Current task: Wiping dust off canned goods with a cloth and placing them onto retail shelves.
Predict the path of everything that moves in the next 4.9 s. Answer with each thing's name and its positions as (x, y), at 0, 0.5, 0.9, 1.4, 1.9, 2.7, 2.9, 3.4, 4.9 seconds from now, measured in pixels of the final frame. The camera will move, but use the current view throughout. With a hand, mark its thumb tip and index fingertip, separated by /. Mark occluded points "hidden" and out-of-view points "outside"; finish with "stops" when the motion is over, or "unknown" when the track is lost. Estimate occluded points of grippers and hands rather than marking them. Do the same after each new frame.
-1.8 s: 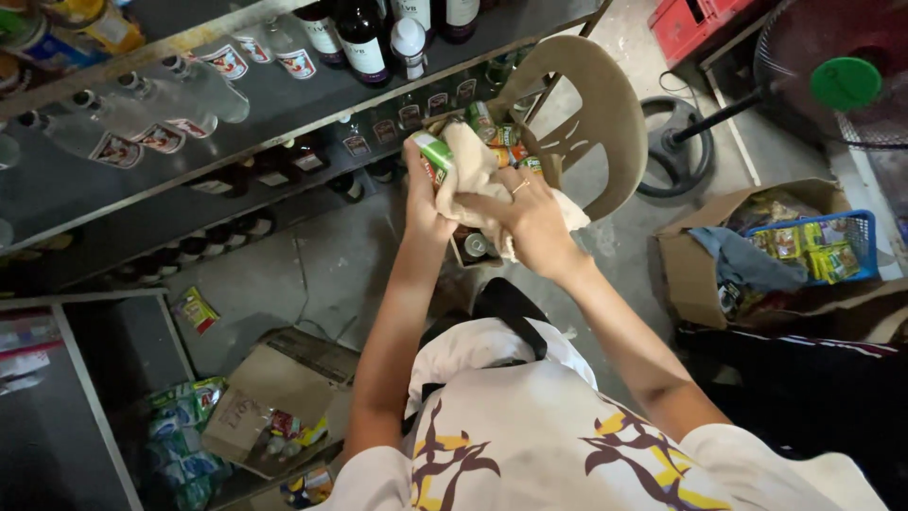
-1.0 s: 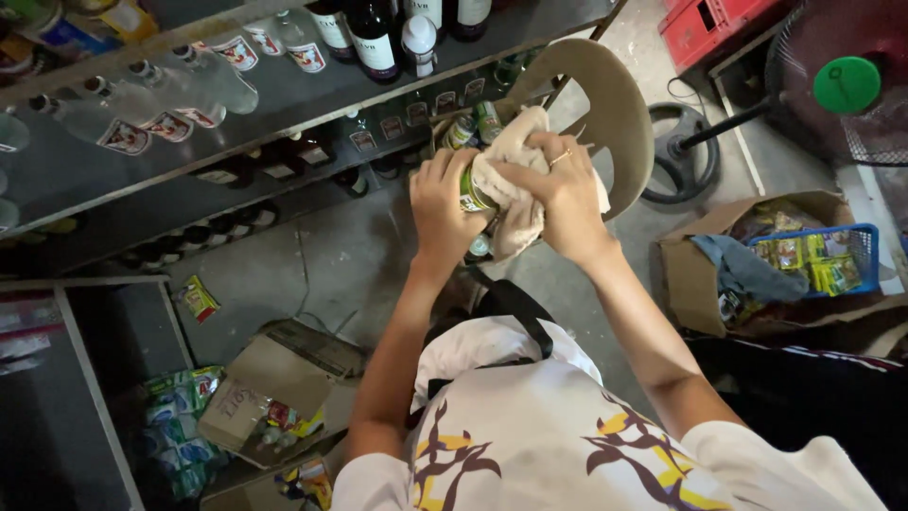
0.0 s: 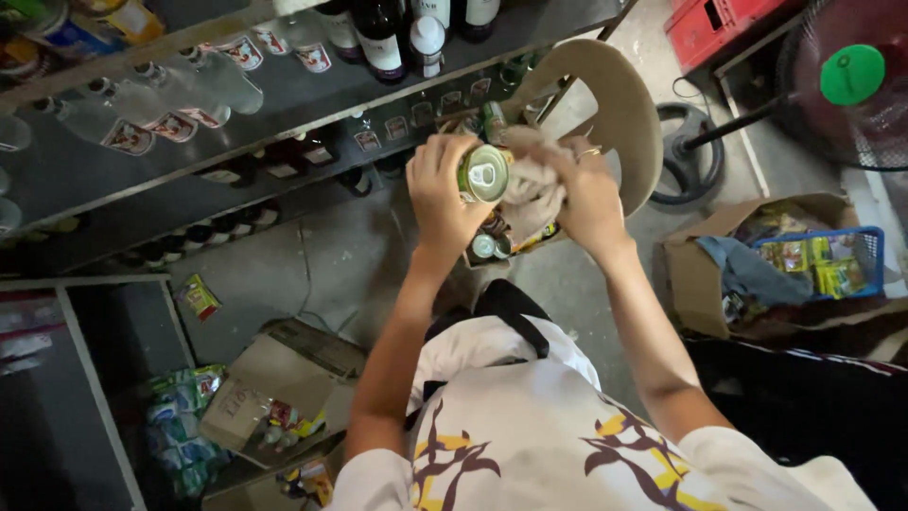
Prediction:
beige cloth: (531, 185) (511, 176) (496, 159) (497, 164) (492, 181) (473, 156) (473, 156) (473, 156) (491, 185)
green Fresca can: (482, 175) (472, 168) (462, 160) (471, 176) (465, 122) outside outside outside hidden
left hand: (498, 180)/(479, 142) (493, 181)/(468, 137) (502, 175)/(463, 126) (496, 183)/(472, 160) (485, 138)/(449, 105) outside outside outside (465, 170)/(463, 174)
right hand: (553, 181)/(536, 148) (524, 201)/(515, 169) (512, 203)/(500, 173) (506, 190)/(504, 145) (502, 165)/(492, 128) outside outside outside (487, 188)/(493, 171)

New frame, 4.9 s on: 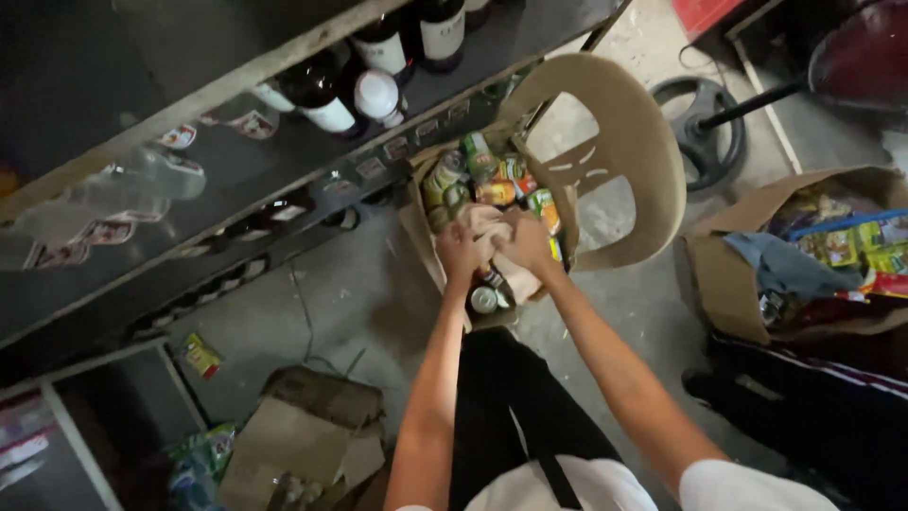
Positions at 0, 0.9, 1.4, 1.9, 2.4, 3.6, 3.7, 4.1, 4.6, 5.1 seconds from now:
beige cloth: (499, 244) (535, 259) (595, 279) (521, 400) (530, 443) (508, 421) (519, 428) (531, 396) (505, 365) (486, 418)
green 555 sardine can: (478, 153) (498, 208) (467, 250) (484, 301) (480, 308) (463, 304) (470, 309) (460, 278) (463, 269) (465, 261)
left hand: (466, 220)/(465, 222) (498, 227)/(488, 196) (492, 263)/(466, 231) (512, 308)/(486, 276) (508, 306)/(481, 286) (503, 301)/(470, 288) (513, 308)/(480, 292) (495, 276)/(453, 255) (453, 247)/(472, 214) (416, 256)/(451, 231)
right hand: (495, 240)/(499, 219) (526, 232)/(520, 194) (601, 232)/(596, 199) (528, 323)/(501, 309) (525, 345)/(500, 329) (530, 344)/(492, 332) (516, 344)/(483, 331) (551, 335)/(519, 313) (496, 326)/(480, 283) (491, 346)/(455, 310)

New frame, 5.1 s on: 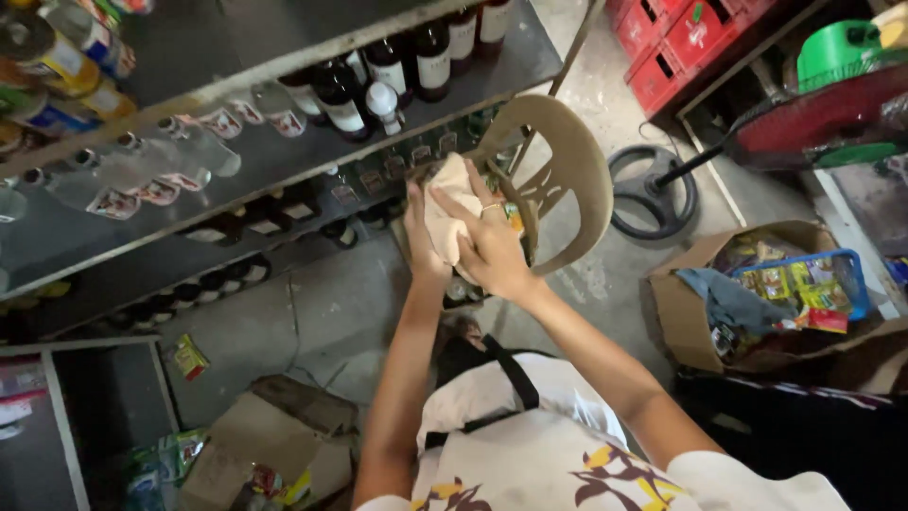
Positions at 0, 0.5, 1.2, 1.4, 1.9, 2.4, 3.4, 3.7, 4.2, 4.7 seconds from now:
beige cloth: (451, 206) (481, 210) (469, 214) (448, 218) (464, 219) (468, 215) (466, 214) (461, 207) (461, 196) (462, 204)
green 555 sardine can: (447, 200) (449, 198) (436, 202) (434, 186) (436, 195) (437, 200) (438, 201) (436, 207) (422, 180) (432, 199)
right hand: (461, 233)/(436, 188) (475, 198)/(467, 175) (471, 188)/(460, 144) (466, 227)/(461, 174) (481, 201)/(467, 161) (466, 209)/(460, 160) (474, 211)/(457, 165) (469, 223)/(446, 175) (464, 251)/(432, 217) (474, 242)/(448, 223)

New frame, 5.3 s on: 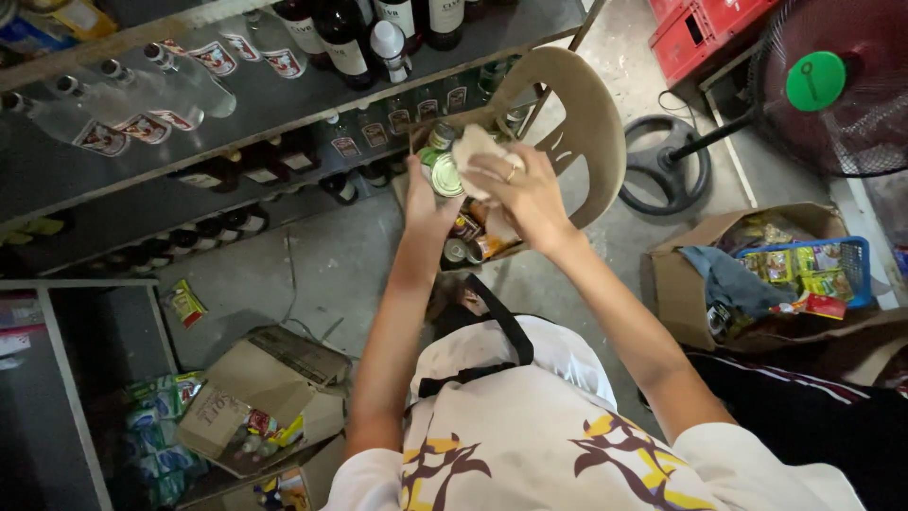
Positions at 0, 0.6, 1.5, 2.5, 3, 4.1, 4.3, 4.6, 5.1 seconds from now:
beige cloth: (482, 159) (520, 157) (450, 150) (436, 157) (426, 153) (452, 152) (456, 148) (459, 149) (508, 176)
green 555 sardine can: (443, 172) (432, 169) (449, 182) (415, 146) (411, 169) (435, 174) (436, 170) (446, 175) (446, 173)
left hand: (413, 155)/(448, 145) (404, 136)/(430, 140) (428, 151)/(444, 144) (393, 140)/(424, 130) (389, 134)/(431, 120) (471, 175)/(440, 138) (472, 169)/(437, 134) (477, 178)/(446, 142) (459, 162)/(434, 144)
right hand: (501, 208)/(466, 178) (540, 179)/(513, 137) (458, 167)/(447, 126) (451, 190)/(442, 151) (454, 201)/(427, 158) (483, 185)/(451, 162) (486, 174)/(459, 148) (491, 179)/(454, 151) (542, 160)/(518, 140)

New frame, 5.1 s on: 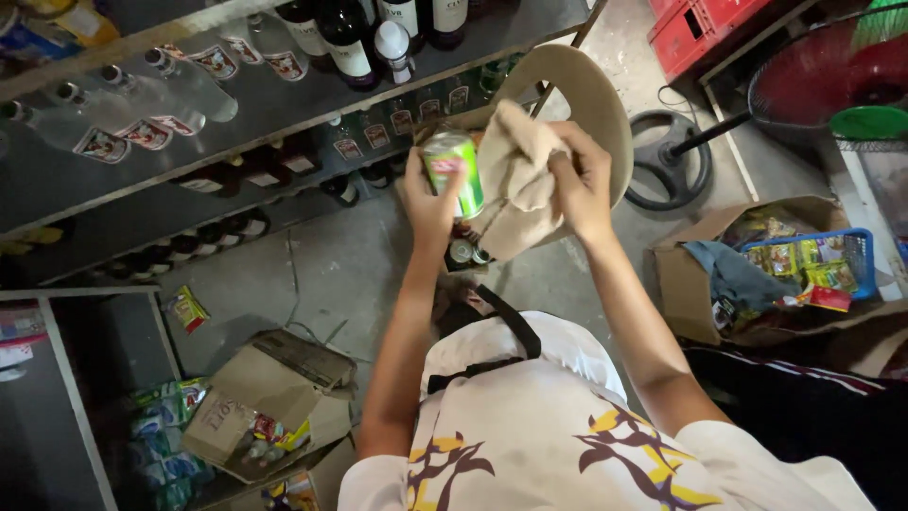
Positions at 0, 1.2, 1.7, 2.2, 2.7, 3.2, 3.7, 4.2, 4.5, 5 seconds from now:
beige cloth: (518, 177) (465, 160) (485, 155) (498, 149) (460, 169) (506, 175) (494, 167) (481, 159) (499, 162) (469, 179)
green 555 sardine can: (454, 175) (422, 126) (423, 136) (439, 158) (430, 152) (481, 175) (465, 162) (461, 153) (472, 178) (455, 148)
left hand: (468, 163)/(442, 146) (397, 134)/(452, 119) (402, 137)/(452, 121) (402, 136)/(441, 122) (396, 132)/(443, 122) (450, 155)/(472, 152) (472, 153)/(478, 159) (439, 148)/(473, 158) (443, 156)/(475, 167) (454, 151)/(462, 149)
right hand: (551, 161)/(528, 140) (484, 197)/(465, 159) (478, 204)/(459, 180) (528, 166)/(509, 144) (473, 180)/(463, 137) (486, 136)/(470, 116) (501, 140)/(489, 123) (486, 146)/(489, 117) (506, 119)/(490, 127) (466, 167)/(483, 123)

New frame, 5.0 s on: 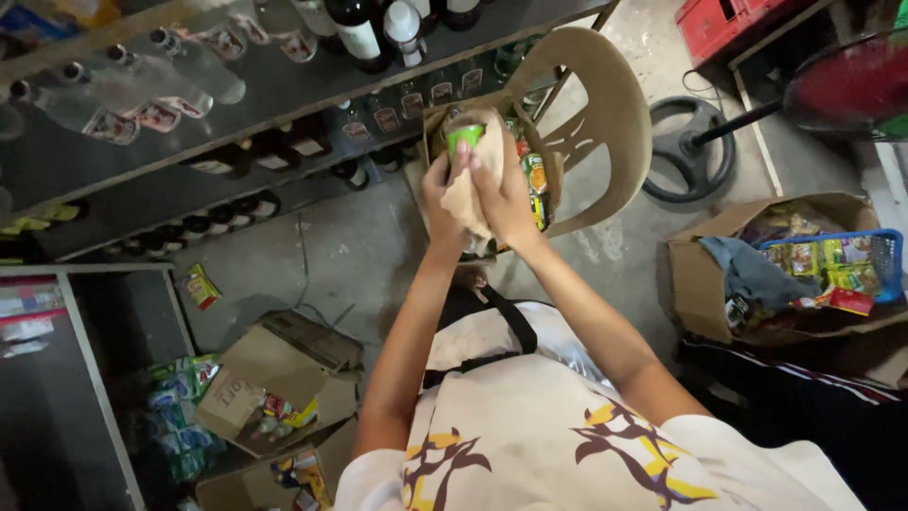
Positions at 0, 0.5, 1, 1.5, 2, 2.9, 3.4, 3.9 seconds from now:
beige cloth: (477, 177) (509, 163) (490, 213) (487, 201) stops
green 555 sardine can: (464, 145) (480, 179) (449, 193) (429, 1) outside outside outside hidden
left hand: (463, 147)/(472, 145) (488, 181)/(472, 149) (448, 178)/(455, 177) (449, 9)/outside outside outside outside (457, 65)/(455, 42)
right hand: (475, 165)/(494, 120) (513, 118)/(494, 129) (483, 175)/(497, 152) (479, 49)/(457, 13) outside outside outside (480, 71)/(462, 53)

